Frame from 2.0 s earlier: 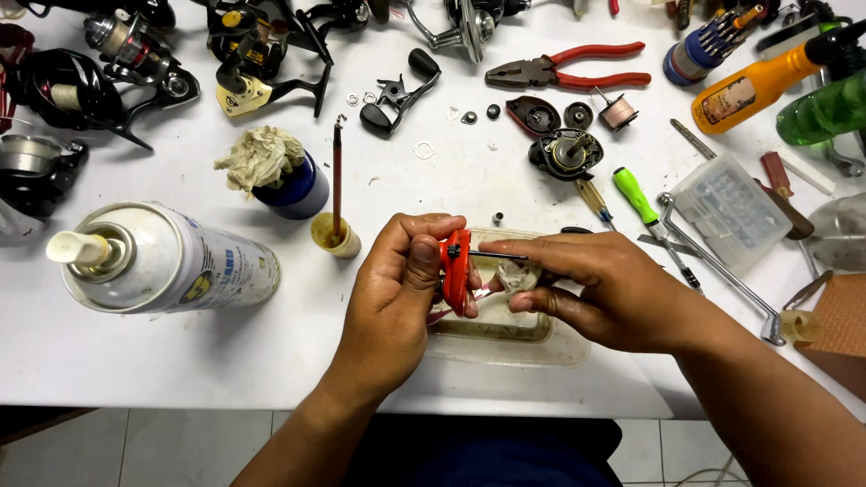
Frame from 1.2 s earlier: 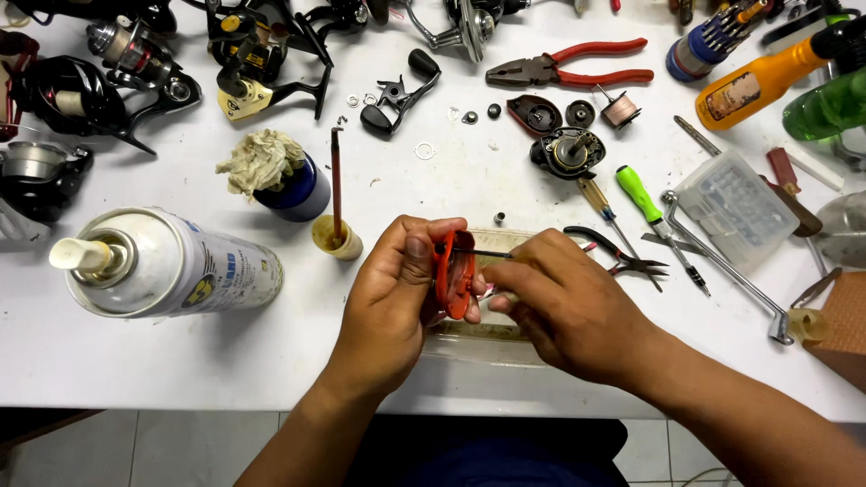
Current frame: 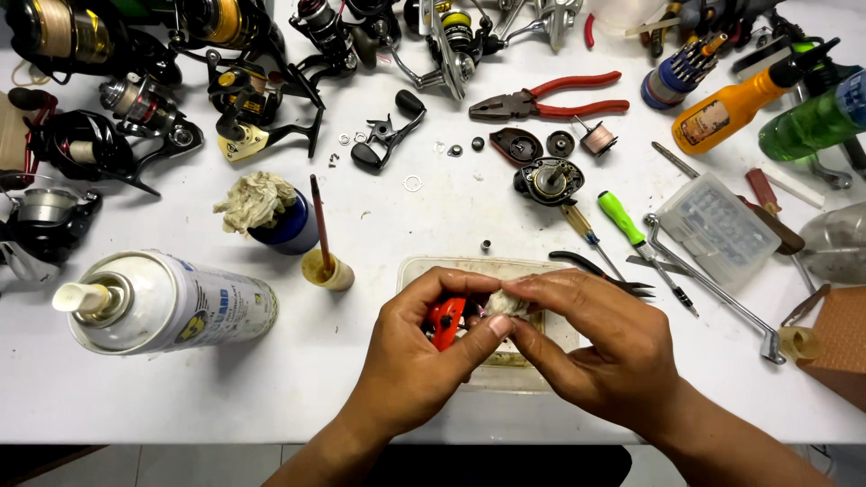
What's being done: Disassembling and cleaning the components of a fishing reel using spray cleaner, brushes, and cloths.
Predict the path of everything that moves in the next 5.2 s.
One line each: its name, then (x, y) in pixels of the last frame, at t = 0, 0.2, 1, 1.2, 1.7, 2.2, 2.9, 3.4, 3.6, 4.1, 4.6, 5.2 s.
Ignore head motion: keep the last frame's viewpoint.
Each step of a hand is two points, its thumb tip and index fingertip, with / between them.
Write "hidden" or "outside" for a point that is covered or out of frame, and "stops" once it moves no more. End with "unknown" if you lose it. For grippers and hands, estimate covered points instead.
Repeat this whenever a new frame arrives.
red reel side cover with shaft: (447, 322) (452, 325) (464, 340) (465, 343) (455, 316) (469, 330) (472, 316) (479, 317) (481, 320) (486, 320) (490, 324) (497, 326)
small crumpled white cloth: (507, 304) (514, 309) (524, 308) (514, 310) (515, 325) (497, 319) (502, 305) (503, 317) hidden hidden hidden hidden
left hand: (507, 322)/(497, 291) (508, 316)/(507, 305) (469, 279)/(493, 295) (471, 283)/(496, 294) (503, 311)/(492, 312) (456, 268)/(489, 282) (447, 269)/(475, 265) (448, 270)/(480, 269) (451, 272)/(481, 272) (461, 274)/(487, 273) (466, 278)/(494, 276) (473, 279)/(509, 275)
right hand: (502, 326)/(510, 288) (516, 328)/(513, 290) (524, 329)/(524, 293) (514, 325)/(517, 302) (522, 329)/(513, 303) (498, 335)/(504, 313) (515, 313)/(498, 280) (507, 311)/(489, 298) (502, 319)/(488, 305) (506, 316)/(491, 311) (510, 323)/(498, 312) (509, 321)/(501, 306)

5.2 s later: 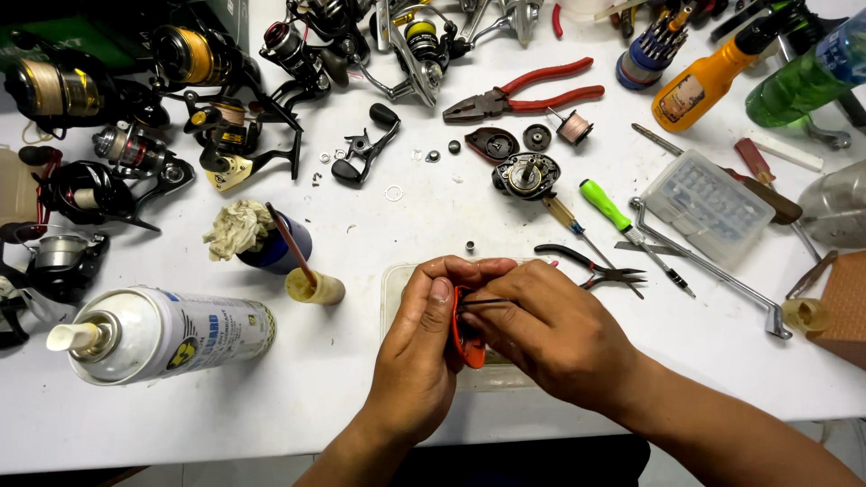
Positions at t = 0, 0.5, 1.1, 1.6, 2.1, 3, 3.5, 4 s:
left hand: (439, 284)/(475, 276) (436, 282)/(473, 275) (436, 281)/(483, 276) (443, 287)/(496, 269) (434, 285)/(486, 267) (430, 292)/(479, 265) (439, 302)/(475, 260) (429, 298)/(472, 261)

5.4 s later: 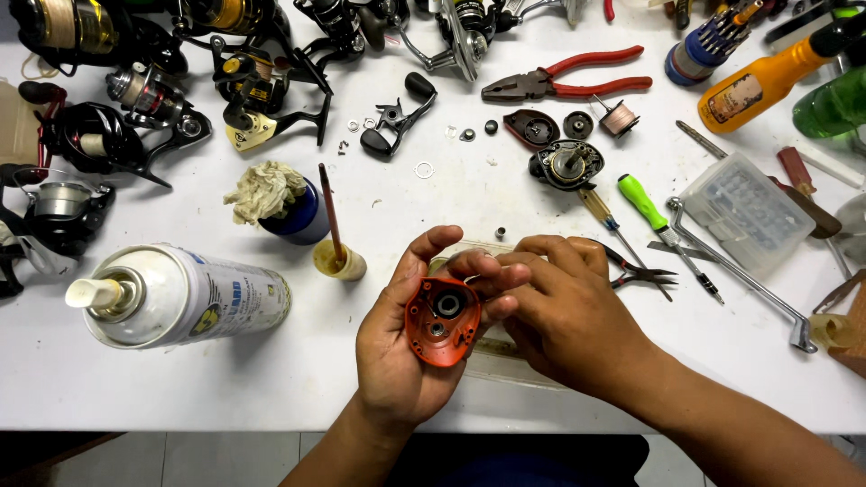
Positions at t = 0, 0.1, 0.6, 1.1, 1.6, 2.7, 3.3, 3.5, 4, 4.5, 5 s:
red reel side cover with shaft: (442, 321) (442, 321) (475, 314) (502, 296) (442, 292) (457, 296) (422, 278) (413, 276) (445, 328) (450, 288) (453, 296)
pink and white toothbrush: hidden hidden hidden hidden (510, 297) (510, 297) (508, 294) (500, 296) (524, 307) (536, 309) (536, 309)
left hand: (413, 262)/(455, 237) (413, 262)/(453, 236) (443, 273)/(473, 243) (459, 285)/(505, 238) (414, 298)/(434, 241) (431, 303)/(457, 245) (384, 285)/(413, 226) (372, 284)/(403, 230) (409, 332)/(442, 283) (409, 279)/(451, 239) (413, 301)/(459, 245)
right hand: (497, 301)/(500, 286) (503, 301)/(502, 280) (490, 331)/(507, 302) (527, 309)/(544, 292) (509, 342)/(502, 317) (512, 356)/(503, 344) (557, 279)/(546, 262) (538, 287)/(528, 273) (548, 299)/(535, 283) (502, 239)/(502, 240) (511, 250)/(505, 239)

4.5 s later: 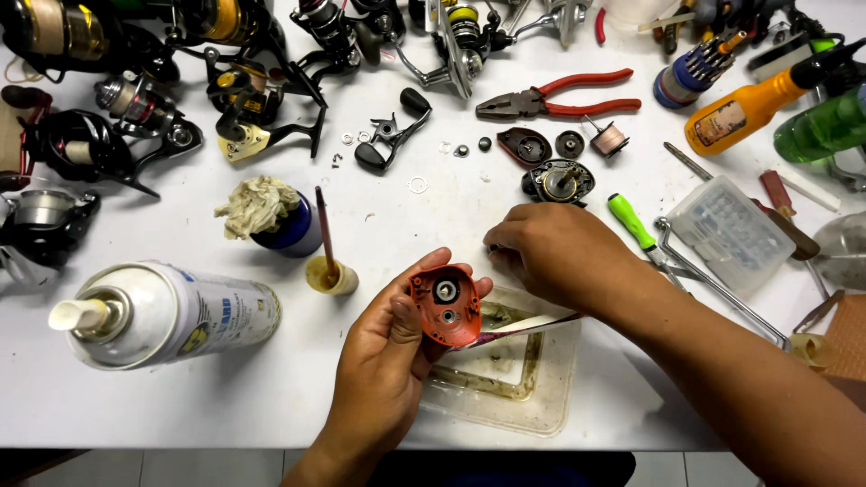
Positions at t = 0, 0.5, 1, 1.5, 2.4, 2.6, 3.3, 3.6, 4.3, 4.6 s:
red reel side cover with shaft: (445, 306) (449, 315) (465, 327) (467, 319) (481, 326) (479, 325) (485, 328) (487, 343) (497, 348) (502, 344)
small metal sleeve: (490, 249) (496, 259) hidden hidden hidden hidden hidden (538, 311) (521, 340) hidden
left hand: (405, 297)/(446, 256) (410, 322)/(455, 262) (436, 344)/(465, 271) (463, 354)/(460, 271) (504, 379)/(470, 301) (502, 377)/(469, 301) (480, 369)/(470, 294) (435, 355)/(483, 295) (470, 389)/(491, 300) (492, 403)/(496, 303)
right hand: (496, 254)/(495, 255) (506, 269)/(501, 258) (477, 345)/(465, 312) (480, 318)/(476, 298) (502, 333)/(504, 309) (505, 340)/(504, 308) (507, 341)/(511, 312) (547, 331)/(556, 295) (530, 365)/(540, 332) (515, 372)/(526, 338)

